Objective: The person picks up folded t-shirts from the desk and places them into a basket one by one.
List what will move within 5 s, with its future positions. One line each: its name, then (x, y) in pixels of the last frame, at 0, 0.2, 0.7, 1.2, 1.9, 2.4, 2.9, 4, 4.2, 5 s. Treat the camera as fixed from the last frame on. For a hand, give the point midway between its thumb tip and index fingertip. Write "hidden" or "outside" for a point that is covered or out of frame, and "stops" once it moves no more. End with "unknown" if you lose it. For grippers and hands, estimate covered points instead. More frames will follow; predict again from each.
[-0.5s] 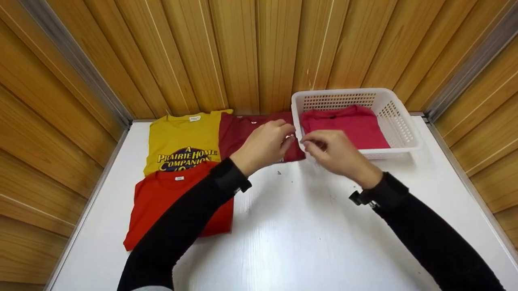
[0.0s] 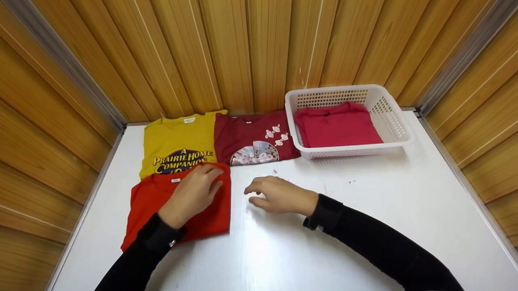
bright red folded t-shirt: (166, 199) (166, 199) (192, 203) (208, 206) (270, 199) (277, 203) (272, 203) (267, 204) (265, 196) (295, 160)
left hand: (228, 180) (198, 189) (177, 200) (198, 201) (259, 201) (251, 183) (249, 178) (247, 179) (245, 175) (275, 145)
right hand: (252, 199) (234, 206) (217, 210) (233, 211) (298, 204) (310, 179) (309, 171) (309, 173) (312, 166) (353, 128)

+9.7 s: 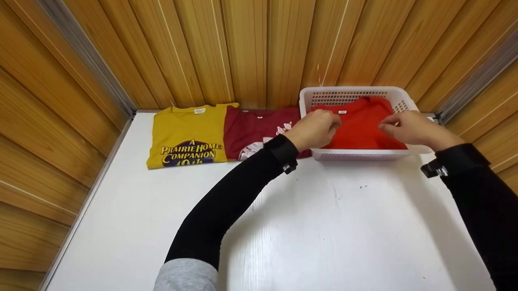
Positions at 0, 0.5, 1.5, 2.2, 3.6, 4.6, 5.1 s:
maroon t-shirt with floral print: (259, 133) (259, 133) (259, 133) (265, 135) (267, 141) (268, 157) (267, 165)
left hand: (343, 131) (345, 161) (300, 165) (262, 158) (263, 161) (257, 171) (249, 182)
right hand: (384, 130) (379, 145) (326, 176) (287, 161) (283, 166) (295, 173) (298, 181)

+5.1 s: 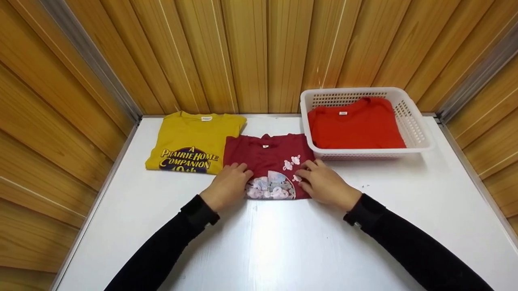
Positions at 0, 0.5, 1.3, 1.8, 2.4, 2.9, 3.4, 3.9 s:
maroon t-shirt with floral print: (270, 167) (270, 176) (277, 196) (276, 197) (276, 199) (282, 190) (301, 162) (340, 160)
left hand: (252, 183) (254, 194) (253, 170) (252, 169) (253, 168) (256, 162) (269, 150) (305, 150)
right hand: (301, 182) (303, 193) (306, 172) (307, 170) (314, 175) (326, 168) (355, 139) (403, 130)

